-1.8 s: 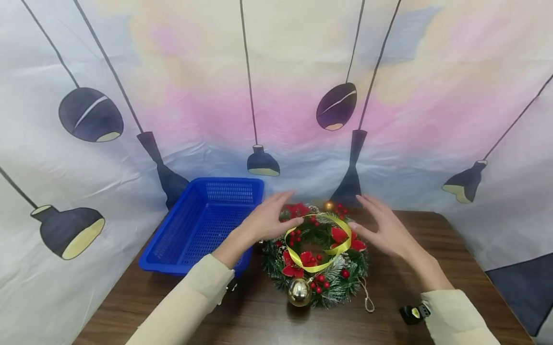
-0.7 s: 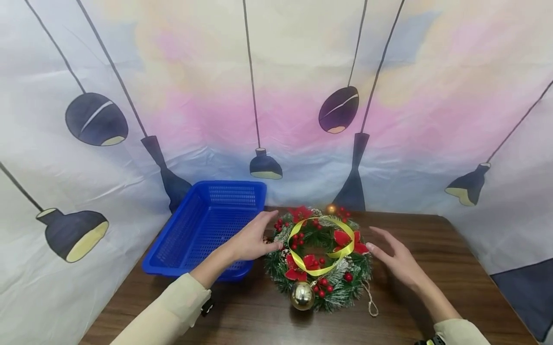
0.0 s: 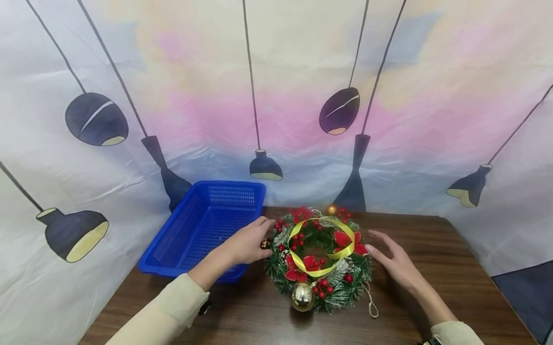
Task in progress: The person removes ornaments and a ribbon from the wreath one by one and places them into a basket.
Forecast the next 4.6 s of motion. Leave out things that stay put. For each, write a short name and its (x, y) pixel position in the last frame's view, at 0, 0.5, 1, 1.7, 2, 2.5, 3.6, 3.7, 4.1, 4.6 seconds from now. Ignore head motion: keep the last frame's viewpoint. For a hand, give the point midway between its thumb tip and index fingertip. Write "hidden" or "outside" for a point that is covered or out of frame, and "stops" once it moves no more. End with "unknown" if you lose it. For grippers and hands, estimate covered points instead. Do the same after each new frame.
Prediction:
right hand: (363, 240) (363, 241) (364, 242) (362, 243) (362, 243) (361, 244) (359, 245) (359, 246) (356, 248) (355, 249)

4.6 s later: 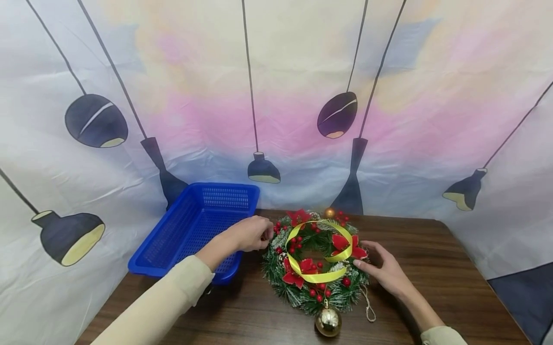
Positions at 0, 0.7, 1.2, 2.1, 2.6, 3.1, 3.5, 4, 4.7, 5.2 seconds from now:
small shiny bronze ball ornament: hidden (264, 244) (256, 222) (225, 244) (224, 254) (225, 248) (227, 242) (228, 236) stops
left hand: (261, 243) (262, 236) (252, 215) (220, 239) (222, 244) (226, 255) (244, 251) (309, 312) unknown

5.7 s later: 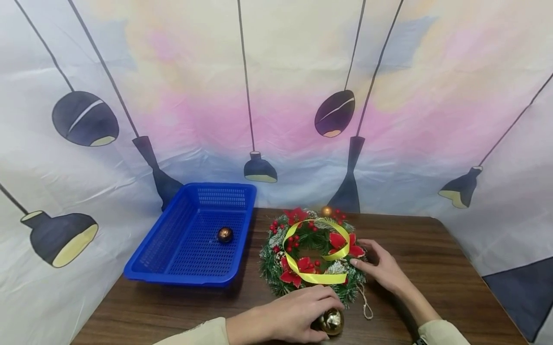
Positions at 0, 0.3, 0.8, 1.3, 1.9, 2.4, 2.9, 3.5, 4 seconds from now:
large shiny gold ball ornament: (331, 322) (333, 321) (332, 324) (329, 321) (325, 301) (319, 261) (271, 224) (242, 219) (233, 227)
left hand: (332, 324) (331, 323) (330, 326) (328, 324) (324, 304) (312, 262) (264, 225) (234, 219) (224, 227)

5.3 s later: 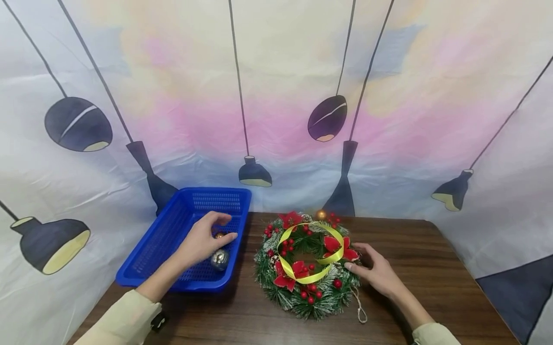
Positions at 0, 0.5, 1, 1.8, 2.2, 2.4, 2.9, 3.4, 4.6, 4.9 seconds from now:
small matte orange ball ornament: (321, 216) (321, 216) (321, 216) (322, 215) (322, 214) (322, 215) (317, 210) (313, 205) (300, 203) (299, 207)
left hand: (226, 228) (275, 208) (302, 200) (319, 208) (320, 210) (320, 212) (316, 210) (311, 205) (298, 205) (298, 209)

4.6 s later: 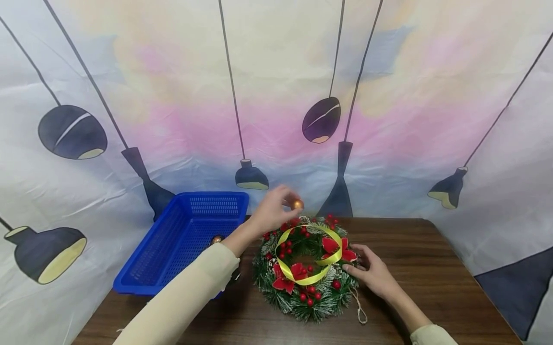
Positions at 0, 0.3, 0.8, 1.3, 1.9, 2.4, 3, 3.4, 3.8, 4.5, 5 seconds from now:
small matte orange ball ornament: (297, 205) (296, 208) (280, 206) (256, 210) (229, 216) (218, 228) (220, 236) (225, 251) stops
left hand: (295, 207) (295, 211) (278, 209) (251, 210) (223, 217) (213, 228) (215, 235) (218, 232) (238, 234) (278, 248) (307, 260)

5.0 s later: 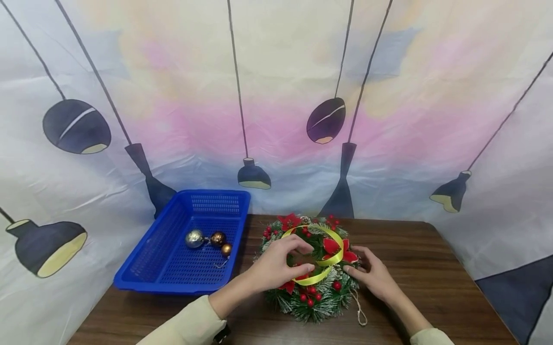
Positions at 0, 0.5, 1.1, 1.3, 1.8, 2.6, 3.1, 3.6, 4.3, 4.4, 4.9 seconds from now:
yellow ribbon: (311, 254) (311, 254) (312, 254) (312, 254) (312, 254) (312, 254) (312, 254) (309, 251) (287, 234) (285, 229) (265, 210)
left hand: (308, 260) (325, 269) (323, 269) (322, 268) (322, 268) (322, 267) (320, 266) (316, 263) (285, 225) (279, 219) (243, 189)

